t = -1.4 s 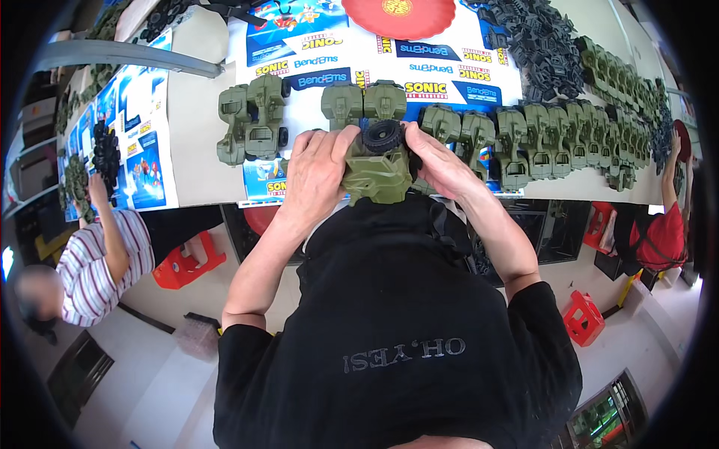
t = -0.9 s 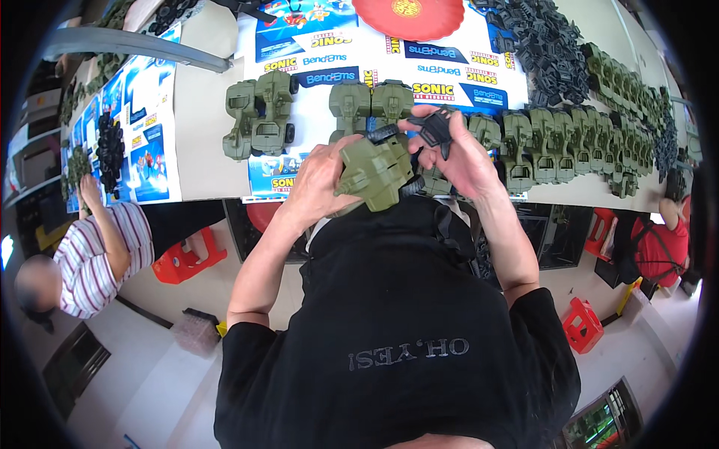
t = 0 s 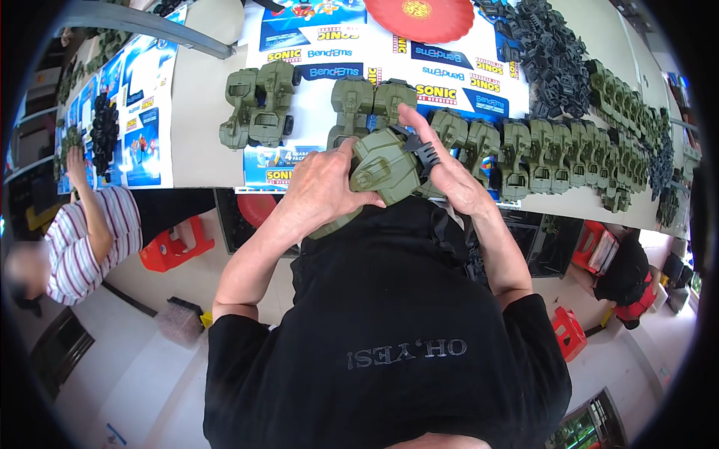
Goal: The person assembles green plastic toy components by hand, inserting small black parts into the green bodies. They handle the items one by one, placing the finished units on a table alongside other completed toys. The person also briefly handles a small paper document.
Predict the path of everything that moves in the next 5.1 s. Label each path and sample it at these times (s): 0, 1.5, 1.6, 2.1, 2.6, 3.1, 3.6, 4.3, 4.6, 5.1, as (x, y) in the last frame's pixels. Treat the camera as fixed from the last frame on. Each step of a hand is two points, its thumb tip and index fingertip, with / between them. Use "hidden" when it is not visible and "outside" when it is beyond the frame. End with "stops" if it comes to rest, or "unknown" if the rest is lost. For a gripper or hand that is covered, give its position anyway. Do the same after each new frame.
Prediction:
green toy jeep: (371, 177) (371, 192) (373, 192) (374, 194) (372, 193) (372, 191) (372, 198) (394, 231) (390, 241) (379, 243)
black plastic toy bumper: (422, 154) (425, 165) (423, 162) (427, 158) (424, 150) (425, 151) (428, 164) (445, 232) (439, 243) (427, 246)
left hand: (381, 202)/(351, 156) (385, 227)/(373, 177) (388, 229)/(370, 179) (391, 227)/(368, 181) (391, 221)/(376, 181) (394, 217)/(374, 182) (390, 227)/(364, 189) (385, 251)/(379, 203) (378, 251)/(375, 209) (361, 250)/(366, 213)
right hand: (429, 177)/(410, 116) (442, 188)/(445, 168) (437, 178)/(432, 145) (440, 167)/(422, 139) (436, 166)/(413, 133) (432, 173)/(416, 134) (436, 178)/(421, 152) (448, 167)/(441, 202) (456, 170)/(398, 205) (425, 178)/(396, 211)

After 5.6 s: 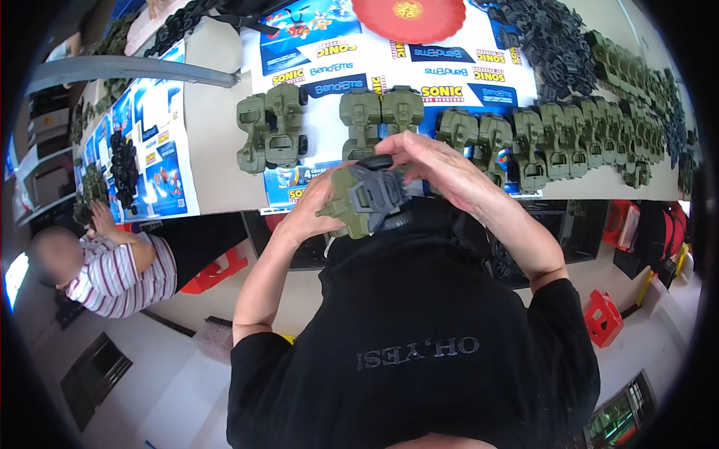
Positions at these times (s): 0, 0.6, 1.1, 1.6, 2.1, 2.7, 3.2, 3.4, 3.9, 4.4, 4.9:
green toy jeep: (354, 199) (324, 150) (323, 143) stops
green toy jeep: (284, 125) (284, 125) (282, 116) (282, 115) (285, 120) (259, 135) (261, 172) (321, 173) (372, 189) (372, 195) (375, 199)
black plastic toy bumper: (379, 193) hidden hidden (529, 57) (483, 78) (464, 72) (471, 71) (461, 106) (453, 127) (436, 140) (430, 157)
left hand: (353, 223)/(361, 172) (339, 147)/(315, 147) (291, 122)/(268, 116) (305, 111)/(264, 97) (300, 120)/(263, 100) (267, 128)/(260, 123) (244, 163)/(272, 136) (337, 197)/(323, 138) (389, 216)/(375, 133) (378, 224)/(393, 147) (403, 223)/(398, 150)
right hand: (412, 134)/(385, 154) (438, 141)/(431, 146) (527, 53)/(535, 45) (516, 59)/(535, 57) (468, 73)/(476, 70) (455, 78)/(460, 67) (453, 82)/(458, 59) (487, 85)/(438, 83) (480, 123)/(442, 98) (444, 175)/(432, 142) (443, 155)/(422, 130)

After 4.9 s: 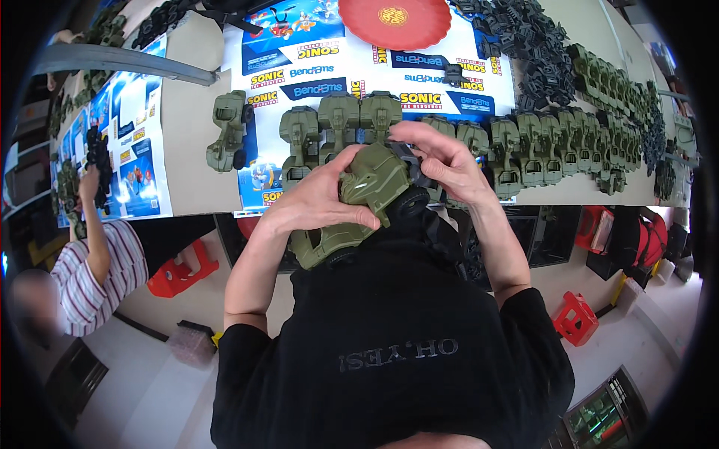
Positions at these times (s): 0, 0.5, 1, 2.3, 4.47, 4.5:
green toy jeep: (354, 204) (354, 211) (357, 211) (364, 249) (264, 162) (264, 162)
green toy jeep: (228, 131) (228, 131) (228, 131) (228, 131) (213, 149) (214, 152)
black plastic toy bumper: (409, 163) (410, 161) (410, 159) (418, 246) hidden hidden
left hand: (381, 228)/(376, 155) (388, 219)/(366, 163) (391, 218)/(362, 163) (360, 236)/(379, 211) (215, 121)/(179, 138) (210, 123)/(177, 146)
right hand: (422, 161)/(402, 137) (420, 163)/(395, 145) (419, 169)/(397, 144) (413, 204)/(385, 206) (470, 79)/(483, 78) (465, 82)/(479, 78)

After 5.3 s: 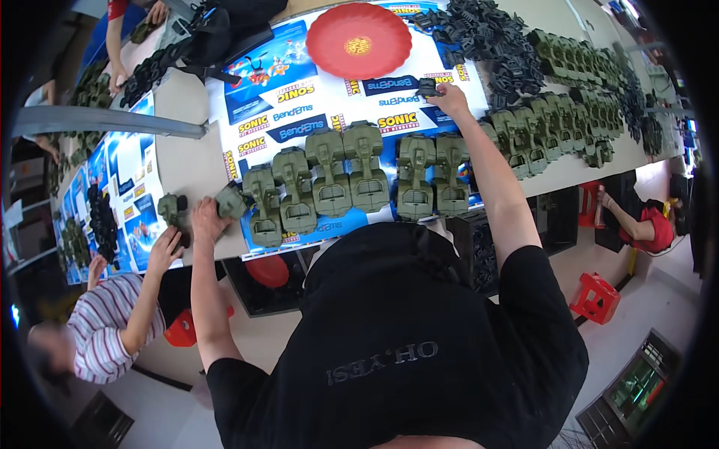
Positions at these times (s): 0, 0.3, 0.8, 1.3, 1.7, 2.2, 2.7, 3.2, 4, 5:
green toy jeep: (225, 209) (219, 244) (325, 229) (355, 227) (356, 229) (356, 233) (357, 237) (354, 240) (365, 256) (336, 240)
black plastic toy bumper: (429, 88) (430, 87) (410, 123) (404, 178) (415, 191) (401, 183) (401, 185) (399, 184) (415, 221) (363, 198)
left hand: (227, 221)/(217, 204) (230, 246)/(214, 230) (342, 248)/(317, 221) (378, 247)/(344, 228) (382, 243)/(348, 188) (377, 248)/(351, 207) (381, 254)/(347, 213) (381, 248)/(351, 216) (385, 279)/(362, 233) (319, 244)/(355, 242)
right hand: (428, 100)/(438, 91) (425, 88)/(434, 83) (406, 127)/(404, 96) (416, 172)/(394, 163) (423, 147)/(384, 169) (411, 163)/(387, 153) (413, 193)/(391, 166) (405, 204)/(384, 175) (397, 167)/(365, 212) (342, 150)/(326, 188)

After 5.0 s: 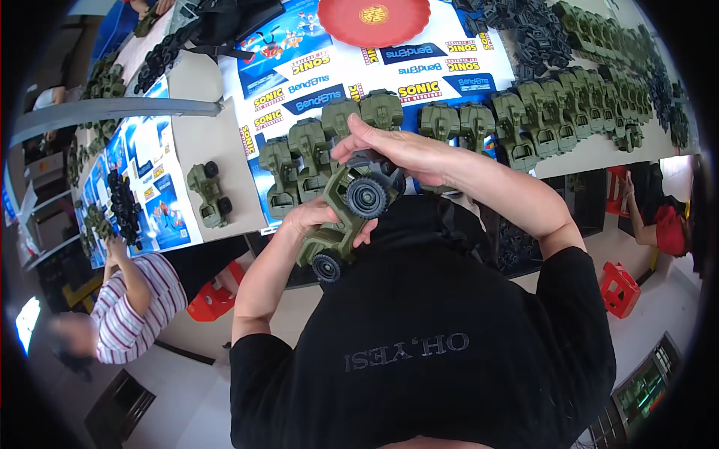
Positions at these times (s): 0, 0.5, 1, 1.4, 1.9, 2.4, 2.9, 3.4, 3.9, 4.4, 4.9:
green toy jeep: (351, 213) (268, 199) (250, 181) stops
green toy jeep: (209, 194) (209, 194) (209, 194) (210, 198) (260, 152) (378, 190) (359, 184) (429, 161) (414, 170) (439, 174) (465, 180)
black plastic toy bumper: (380, 168) (284, 151) hidden hidden hidden hidden hidden hidden hidden hidden hidden
black plastic toy bumper: hidden hidden hidden hidden hidden hidden (463, 33) (498, 113) (454, 136) (485, 156) (530, 178)
left hand: (333, 217)/(373, 215) (284, 202)/(271, 182) (232, 172)/(215, 180) (220, 192)/(212, 201) (285, 134)/(285, 128) (368, 203)/(363, 181) (361, 207)/(347, 181) (441, 183)/(420, 143) (424, 191)/(408, 139) (429, 195)/(428, 157) (442, 199)/(457, 148)
right hand: (354, 118)/(340, 158) (371, 115)/(354, 125) (432, 130)/(426, 137) (457, 131)/(453, 131) (379, 132)/(373, 105) (482, 55)/(486, 50) (465, 36)/(472, 36) (494, 121)/(492, 88) (466, 156)/(451, 116) (477, 164)/(472, 136) (525, 203)/(528, 161)

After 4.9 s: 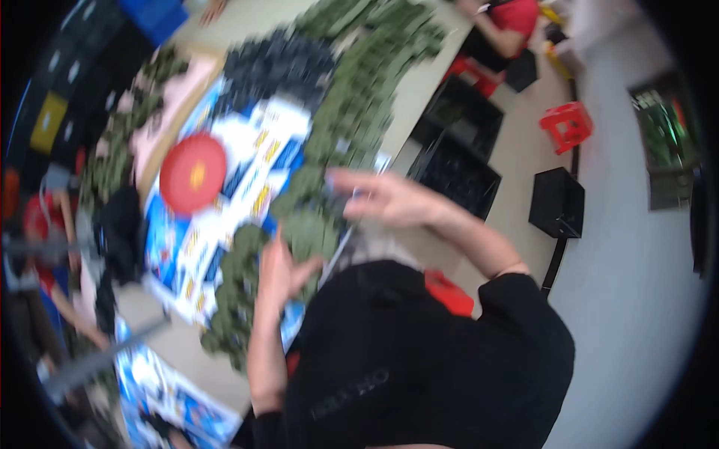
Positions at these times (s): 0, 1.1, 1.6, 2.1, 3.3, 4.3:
green toy jeep: (306, 241) (300, 244) (300, 241) (322, 234) (312, 225) (326, 225)
black plastic toy bumper: (337, 193) (308, 181) (305, 179) (344, 196) (318, 210) (329, 199)
left hand: (321, 261)/(297, 221) (329, 233)/(309, 221) (325, 231)/(313, 225) (344, 251)/(304, 226) (313, 255)/(285, 215) (345, 244)/(330, 223)
right hand: (348, 212)/(328, 183) (326, 188)/(297, 181) (322, 185)/(300, 184) (297, 168)/(314, 197) (291, 179)/(292, 202) (395, 199)/(387, 194)

